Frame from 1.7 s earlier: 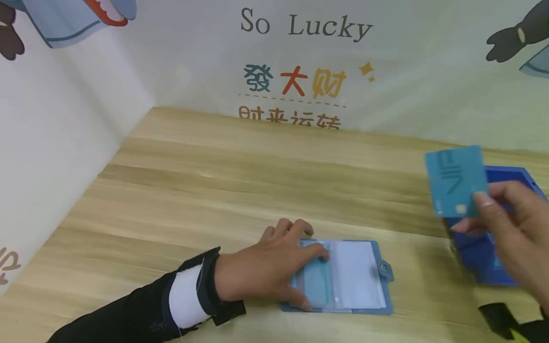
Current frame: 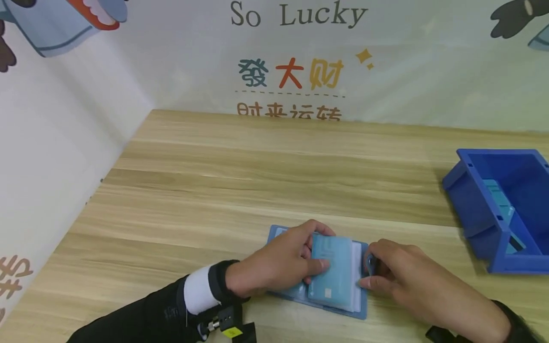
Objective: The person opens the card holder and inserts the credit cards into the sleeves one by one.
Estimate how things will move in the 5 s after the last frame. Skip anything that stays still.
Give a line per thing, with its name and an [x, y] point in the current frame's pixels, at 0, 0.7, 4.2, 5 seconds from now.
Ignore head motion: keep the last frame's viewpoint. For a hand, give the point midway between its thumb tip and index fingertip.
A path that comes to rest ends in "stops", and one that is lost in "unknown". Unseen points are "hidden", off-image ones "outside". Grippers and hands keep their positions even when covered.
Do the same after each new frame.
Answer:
blue card holder: [317, 272] [355, 284] [346, 285] [338, 286]
teal credit card: [331, 271] [327, 290] hidden hidden
teal credit card: hidden hidden [405, 244] [323, 293]
left hand: [322, 244] [321, 270] [306, 290] [319, 288]
right hand: [351, 270] [378, 255] [408, 233] [326, 269]

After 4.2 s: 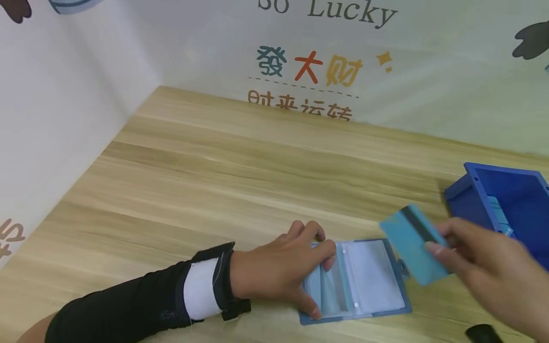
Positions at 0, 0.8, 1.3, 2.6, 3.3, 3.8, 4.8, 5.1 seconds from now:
blue card holder: [352, 281] [342, 282] [344, 282] [349, 281] [347, 282] [346, 282] [343, 283] [339, 284]
blue plastic bin: [508, 212] [508, 212] [508, 212] [508, 212] [524, 222] [524, 211] [506, 208] [506, 208]
teal credit card: [416, 245] [332, 287] [329, 283] [323, 281] [323, 281] [323, 281] [323, 281] hidden
teal credit card: hidden hidden hidden hidden hidden [511, 205] [391, 239] [350, 255]
left hand: [312, 284] [323, 282] [326, 287] [323, 288] [327, 286] [326, 287] [340, 249] [340, 229]
right hand: [413, 235] [330, 265] [333, 258] [482, 223] [481, 214] [479, 203] [390, 220] [363, 230]

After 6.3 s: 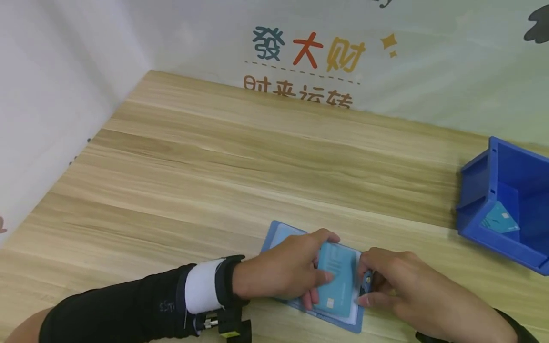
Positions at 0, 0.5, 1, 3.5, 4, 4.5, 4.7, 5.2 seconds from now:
blue card holder: [313, 276] [318, 271] [336, 272] [342, 273] stops
teal credit card: [335, 280] [330, 274] [317, 271] [325, 274] [325, 274] [325, 274] [325, 274] hidden
teal credit card: hidden hidden hidden hidden hidden [519, 207] [534, 205] [543, 181]
left hand: [327, 255] [332, 243] [313, 236] [317, 272] [315, 273] [323, 268] [321, 269] [315, 278]
right hand: [344, 285] [362, 283] [379, 268] [491, 216] unknown

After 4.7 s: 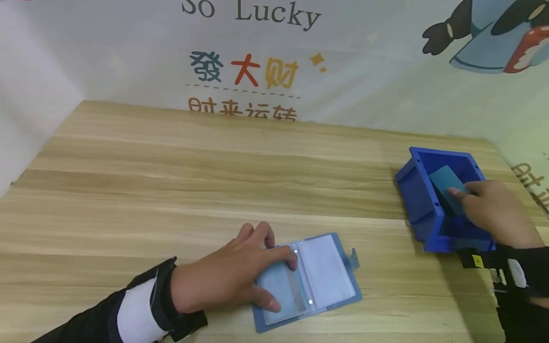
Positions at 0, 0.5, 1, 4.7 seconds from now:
blue card holder: [303, 281] [300, 282] [298, 282] [285, 283]
teal credit card: [450, 190] [450, 168] [314, 267] [268, 281]
left hand: [281, 279] [275, 290] [267, 286] [285, 258]
right hand: [440, 195] [440, 178] [314, 263] [374, 203]

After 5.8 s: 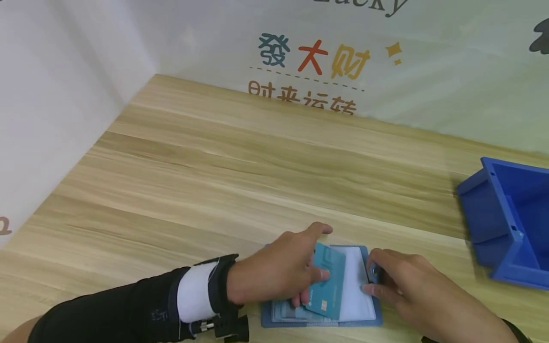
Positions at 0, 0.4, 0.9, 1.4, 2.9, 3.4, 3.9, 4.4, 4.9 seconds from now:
blue card holder: [322, 286] [316, 275] [323, 270] [345, 289] [355, 287] [357, 288] [357, 287] [355, 288] [343, 289]
teal credit card: [325, 281] [330, 274] [330, 266] [322, 290] [337, 294] [337, 294] [337, 294] hidden hidden
teal credit card: hidden hidden hidden hidden hidden hidden outside [390, 261] [361, 284]
left hand: [324, 246] [323, 243] [331, 240] [308, 249] [336, 299] [337, 299] [336, 299] [320, 294] [317, 292]
right hand: [354, 277] [350, 282] [357, 279] [377, 269] [484, 213] unknown

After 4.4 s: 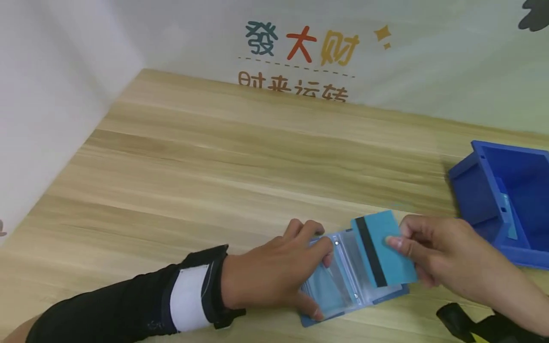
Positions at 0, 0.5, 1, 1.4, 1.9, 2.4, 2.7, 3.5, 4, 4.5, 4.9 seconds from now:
blue card holder: [347, 275] [336, 277] [336, 278] [337, 279] [337, 281] [341, 282] [343, 282] [346, 283] [344, 282] [340, 283] [333, 282]
teal credit card: [383, 249] [358, 272] [340, 279] [336, 284] [327, 287] [316, 283] stops
teal credit card: [508, 215] [508, 215] [508, 215] [508, 215] [508, 215] [508, 215] [514, 208] outside outside [352, 241] [328, 264]
left hand: [314, 283] [311, 281] [316, 271] [321, 279] [323, 288] [324, 289] [326, 287] [331, 288] [328, 282] [334, 215] [317, 221]
right hand: [384, 243] [348, 264] [332, 271] [326, 272] [335, 280] [501, 207] [500, 210] unknown

